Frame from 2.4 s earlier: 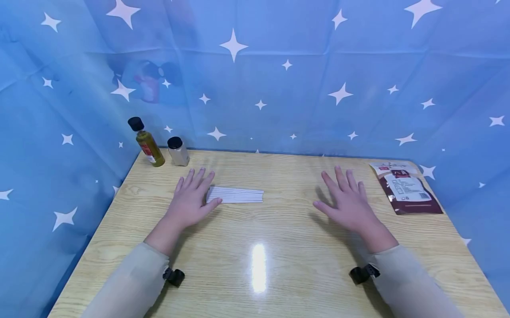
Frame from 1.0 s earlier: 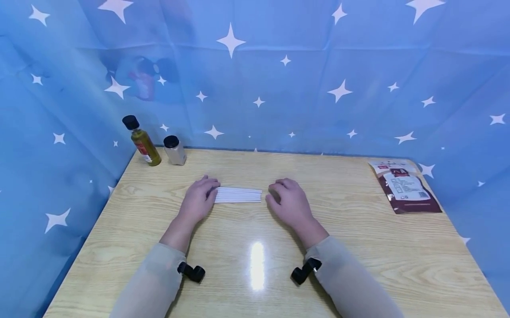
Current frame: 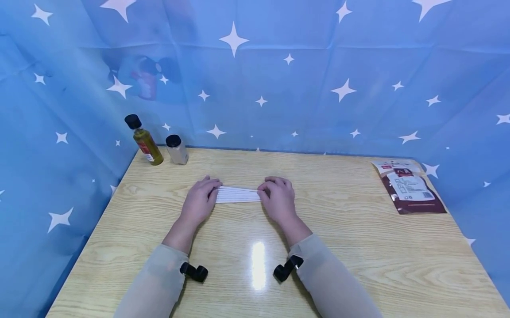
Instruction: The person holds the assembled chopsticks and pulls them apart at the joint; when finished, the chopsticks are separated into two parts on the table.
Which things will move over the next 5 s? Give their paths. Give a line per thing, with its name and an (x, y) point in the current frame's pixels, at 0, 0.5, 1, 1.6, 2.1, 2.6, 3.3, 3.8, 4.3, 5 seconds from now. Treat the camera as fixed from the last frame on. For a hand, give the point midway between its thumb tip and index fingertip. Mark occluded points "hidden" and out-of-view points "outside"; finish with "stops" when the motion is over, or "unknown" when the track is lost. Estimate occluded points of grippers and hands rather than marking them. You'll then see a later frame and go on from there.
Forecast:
white chopstick handle half: (223, 187) (224, 187) (226, 189) (251, 195) (277, 198) (286, 199) (290, 194) (293, 188) stops
white chopstick tip half: (249, 189) (250, 188) (253, 189) (278, 197) (305, 200) (313, 200) (313, 195) (311, 190) stops
left hand: (225, 187) (225, 187) (228, 188) (250, 195) (276, 198) (288, 199) (298, 193) (300, 189) stops
right hand: (265, 191) (266, 189) (268, 190) (292, 199) (319, 202) (325, 201) (320, 196) (318, 190) stops

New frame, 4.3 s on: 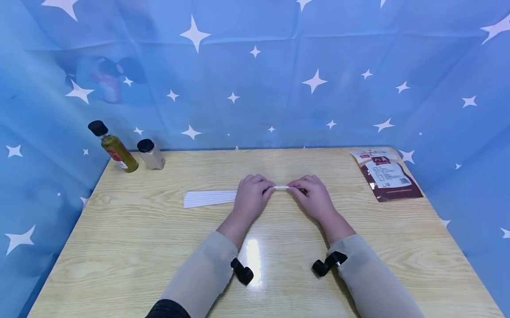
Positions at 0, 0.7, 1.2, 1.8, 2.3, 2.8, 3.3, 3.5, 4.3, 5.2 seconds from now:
white chopstick handle half: (274, 187) (275, 189) (274, 188) (271, 185) (271, 186) (274, 180) (274, 178) (274, 179) (266, 179) (266, 179)
white chopstick tip half: (288, 187) (289, 189) (290, 188) (304, 183) (301, 183) (299, 180) stops
left hand: (282, 187) (282, 189) (282, 189) (278, 185) (278, 185) (279, 180) (279, 178) (279, 179) (280, 173) (259, 178)
right hand: (295, 187) (296, 188) (297, 188) (308, 181) (305, 183) (305, 182) (306, 178) (306, 178) (304, 177) (279, 177)

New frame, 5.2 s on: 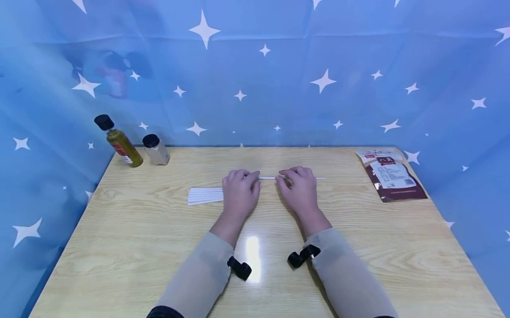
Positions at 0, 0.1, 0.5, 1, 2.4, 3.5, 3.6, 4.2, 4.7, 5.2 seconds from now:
white chopstick handle half: hidden hidden (207, 190) (207, 190) (202, 190) (215, 193) (217, 193) (249, 192) (271, 193) (286, 193)
white chopstick tip half: hidden hidden (225, 189) (225, 189) (221, 190) (231, 194) (233, 193) (268, 194) (294, 196) (322, 194)
left hand: (265, 176) (259, 177) (231, 180) (214, 185) (215, 188) (225, 191) (228, 191) (256, 190) (276, 193) (294, 193)
right hand: (284, 175) (278, 176) (253, 181) (237, 185) (238, 187) (244, 191) (247, 191) (274, 190) (295, 193) (320, 194)

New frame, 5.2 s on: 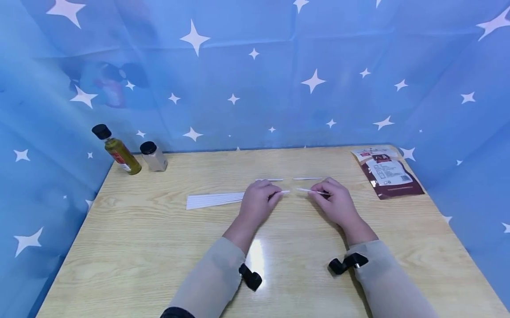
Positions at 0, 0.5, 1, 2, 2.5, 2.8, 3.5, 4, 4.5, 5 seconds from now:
white chopstick handle half: (280, 193) (276, 190) (277, 185) (277, 184) (277, 183) (267, 184) stops
white chopstick tip half: (312, 191) (307, 190) (308, 187) (302, 182) stops
left hand: (289, 193) (283, 189) (283, 185) (283, 182) (282, 182) (281, 184) (272, 186) (256, 185) (230, 186) (216, 190)
right hand: (315, 193) (314, 191) (314, 187) (310, 182) (310, 183) (309, 183) (286, 188) (265, 191) (255, 190) (243, 193)

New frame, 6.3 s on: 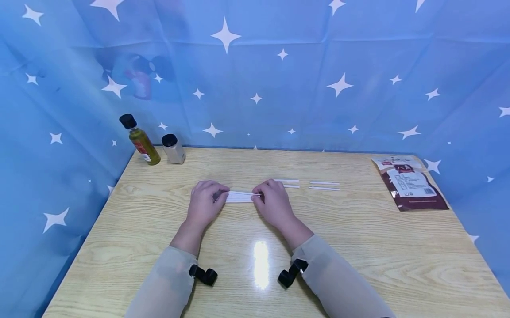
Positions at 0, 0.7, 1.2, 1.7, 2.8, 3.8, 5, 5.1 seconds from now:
white chopstick handle half: (230, 192) (228, 188) (227, 187) (229, 189) (246, 192) (273, 195) (294, 198) (294, 198)
white chopstick tip half: (252, 194) (251, 190) (250, 189) (251, 190) (269, 193) (297, 196) (314, 201) (314, 201)
left hand: (234, 191) (233, 187) (232, 187) (235, 188) (249, 192) (278, 195) (302, 198) (302, 198)
right hand: (259, 195) (262, 191) (259, 190) (260, 191) (274, 194) (304, 198) (321, 201) (321, 202)

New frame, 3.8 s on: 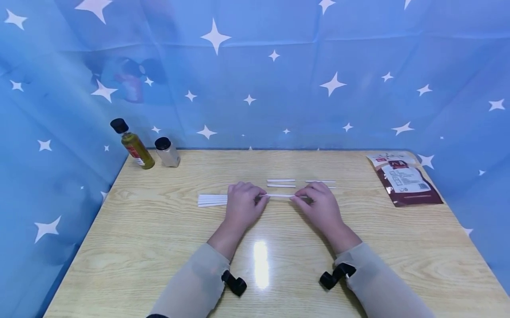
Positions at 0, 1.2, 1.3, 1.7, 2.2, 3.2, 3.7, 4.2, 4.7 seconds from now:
white chopstick handle half: (269, 195) (290, 198) (290, 198) (286, 196) (286, 197) (287, 187) stops
white chopstick tip half: (292, 196) (310, 200) (310, 200) (312, 197) (316, 191) (318, 189) stops
left hand: (274, 195) (298, 197) (298, 197) (294, 197) (293, 195) (294, 185) stops
right hand: (300, 198) (317, 200) (317, 201) (322, 198) (326, 193) (328, 188) stops

